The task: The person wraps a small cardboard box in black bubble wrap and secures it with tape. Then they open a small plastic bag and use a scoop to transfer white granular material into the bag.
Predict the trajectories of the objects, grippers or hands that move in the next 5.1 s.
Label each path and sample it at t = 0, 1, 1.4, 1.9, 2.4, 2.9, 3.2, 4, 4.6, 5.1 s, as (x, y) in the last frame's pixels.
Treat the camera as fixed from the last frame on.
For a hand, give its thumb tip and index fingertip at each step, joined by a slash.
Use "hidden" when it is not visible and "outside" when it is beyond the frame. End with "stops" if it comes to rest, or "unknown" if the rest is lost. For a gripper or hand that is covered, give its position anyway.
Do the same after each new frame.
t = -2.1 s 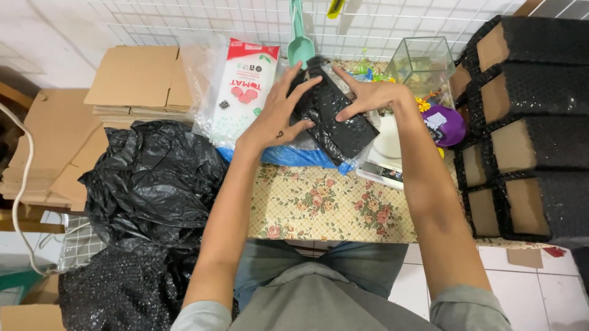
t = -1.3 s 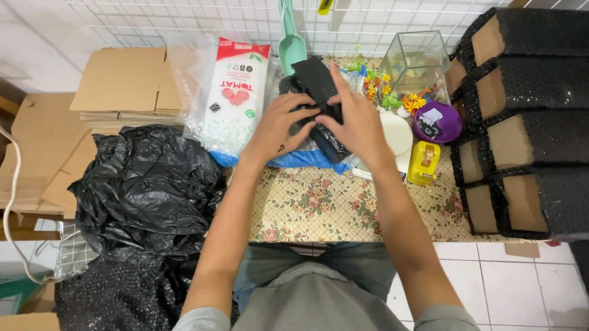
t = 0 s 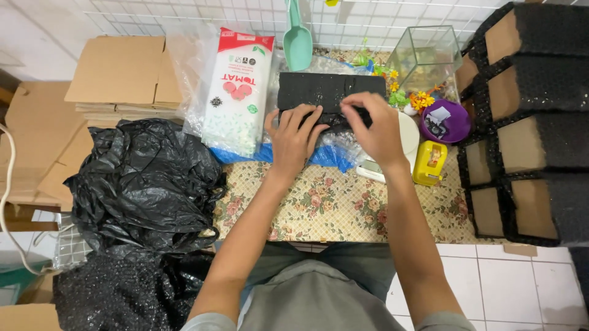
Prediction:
left hand: (326, 122)/(321, 108) (335, 118)/(331, 108) (333, 112)/(331, 114) (339, 117)/(333, 113) (336, 123)/(333, 118) (337, 123)/(334, 118) (329, 124)/(337, 118) (331, 124)/(331, 109) (303, 132)/(294, 90) (311, 113)/(293, 87)
right hand: (341, 108)/(341, 103) (344, 105)/(340, 108) (344, 109)/(338, 110) (348, 103)/(347, 103) (348, 108)/(347, 111) (349, 110)/(347, 112) (345, 114)/(347, 113) (355, 116)/(349, 101) (353, 145)/(369, 96) (355, 143)/(380, 95)

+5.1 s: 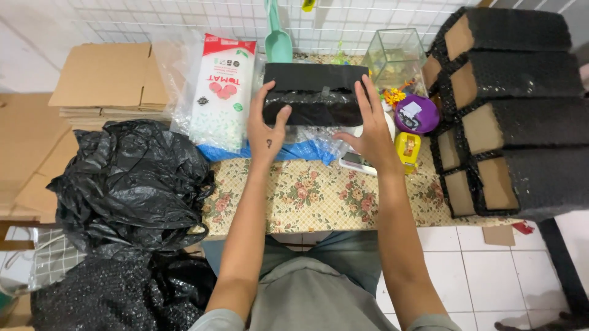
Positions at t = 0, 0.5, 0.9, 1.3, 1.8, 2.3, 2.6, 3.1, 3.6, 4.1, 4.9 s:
small box wrapped in black bubble wrap: (315, 95) (390, 115) (459, 147) (523, 98) outside outside outside (451, 24) stops
left hand: (292, 104)/(274, 80) (326, 116)/(309, 87) (372, 139)/(352, 104) (403, 97)/(375, 74) (528, 16)/(469, 16) outside (524, 1)/outside (440, 58)/(451, 51) (305, 109)/(315, 100) (199, 125)/(196, 109) (210, 134)/(213, 126)
right hand: (334, 133)/(353, 84) (389, 130)/(464, 91) (464, 131)/(506, 113) (513, 130)/(588, 130) (520, 57)/(580, 58) (553, 5)/(576, 6) (518, 20)/(555, 9) (475, 66)/(474, 54) (320, 98)/(316, 89) (218, 133)/(210, 116) (222, 132)/(221, 124)

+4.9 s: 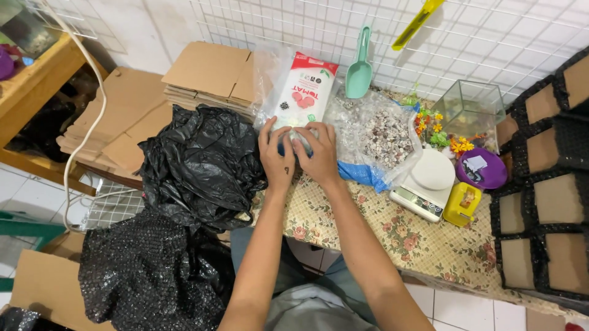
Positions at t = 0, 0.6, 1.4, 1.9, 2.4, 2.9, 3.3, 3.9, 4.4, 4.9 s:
small clear plastic bag: hidden hidden hidden hidden (277, 127) (377, 115) (378, 148) (384, 136) (378, 148) (368, 145)
left hand: (284, 136)/(289, 130) (277, 133)/(288, 138) (282, 134)/(286, 121) (284, 142)/(282, 120) (297, 136)/(269, 123) (290, 141)/(274, 117) (395, 137)/(384, 115) (377, 125)/(374, 109) (371, 115)/(372, 115) (348, 106)/(348, 106)
right hand: (295, 137)/(296, 130) (307, 131)/(301, 127) (302, 137)/(298, 133) (293, 126)/(293, 125) (268, 124)/(265, 119) (425, 104)/(421, 103) (404, 123)/(396, 120) (398, 137)/(399, 115) (405, 121)/(410, 105) (379, 131)/(370, 130)

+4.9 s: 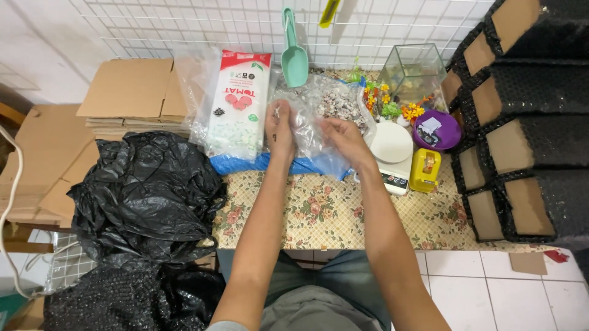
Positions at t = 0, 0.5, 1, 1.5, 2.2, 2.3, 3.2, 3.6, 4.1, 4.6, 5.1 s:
small clear plastic bag: (315, 136) (326, 132) (330, 139) (324, 136) (340, 115) (342, 115) (338, 103) (332, 108) (336, 108) (334, 109) (329, 114)
left hand: (284, 100)/(285, 99) (317, 115)/(317, 105) (331, 118)/(333, 121) (319, 111)/(316, 100) (323, 114)/(316, 99) (321, 113)/(319, 105) (324, 111)/(305, 92) (301, 110)/(308, 118) (314, 109)/(316, 106) (311, 108)/(309, 96) (302, 106)/(308, 111)
right hand: (319, 121)/(312, 121) (338, 108)/(341, 113) (343, 108)/(336, 95) (326, 109)/(354, 87) (369, 112)/(371, 100) (372, 110)/(377, 97) (344, 110)/(380, 100) (374, 100)/(355, 106) (355, 105)/(359, 97) (357, 104)/(354, 101) (357, 104)/(348, 118)

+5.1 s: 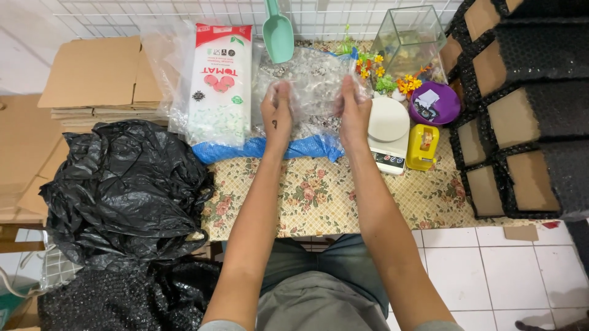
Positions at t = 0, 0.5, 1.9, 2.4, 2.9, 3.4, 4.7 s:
small clear plastic bag: (317, 92) (310, 95) (314, 61) (305, 80) (303, 79) (302, 80) (318, 96)
left hand: (286, 84)/(294, 90) (280, 84)/(285, 83) (307, 90)/(304, 85) (280, 86)/(280, 89) (276, 87)/(271, 74) (280, 86)/(277, 79) (304, 96)/(313, 94)
right hand: (347, 79)/(338, 95) (334, 82)/(329, 92) (310, 93)/(314, 82) (302, 98)/(302, 91) (311, 92)/(309, 85) (307, 94)/(320, 81) (325, 84)/(329, 80)

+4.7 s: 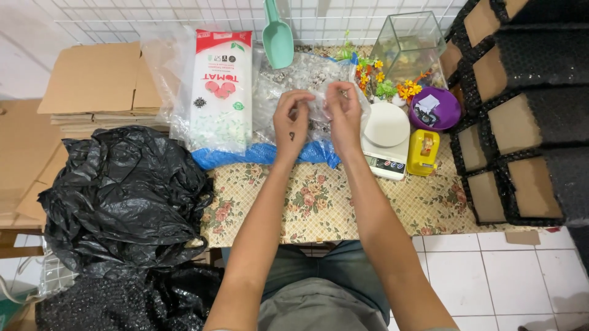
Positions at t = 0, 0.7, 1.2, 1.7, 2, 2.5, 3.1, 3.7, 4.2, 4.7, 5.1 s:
small clear plastic bag: (319, 101) (320, 104) (301, 107) (316, 104) (310, 105) (320, 99) (299, 102) (271, 86) (270, 87) (283, 89) (288, 88)
mint green plastic scoop: (277, 35) (277, 35) (277, 35) (277, 35) (277, 35) (277, 35) (277, 35) (277, 35) (274, 17) (353, 71) (368, 91)
left hand: (305, 101)/(314, 99) (314, 111)/(317, 97) (291, 104)/(288, 96) (301, 105)/(315, 109) (311, 103)/(308, 92) (313, 115)/(320, 96) (291, 108)/(299, 94) (284, 94)/(264, 75) (291, 98)/(285, 102) (301, 97)/(281, 88) (304, 98)/(268, 71)
right hand: (326, 89)/(330, 85) (334, 93)/(336, 85) (300, 109)/(307, 92) (327, 92)/(327, 82) (315, 99)/(318, 92) (319, 101)/(324, 92) (307, 105)/(301, 91) (284, 35)/(288, 20) (263, 14)/outside (361, 54)/(383, 48) (387, 75)/(404, 72)

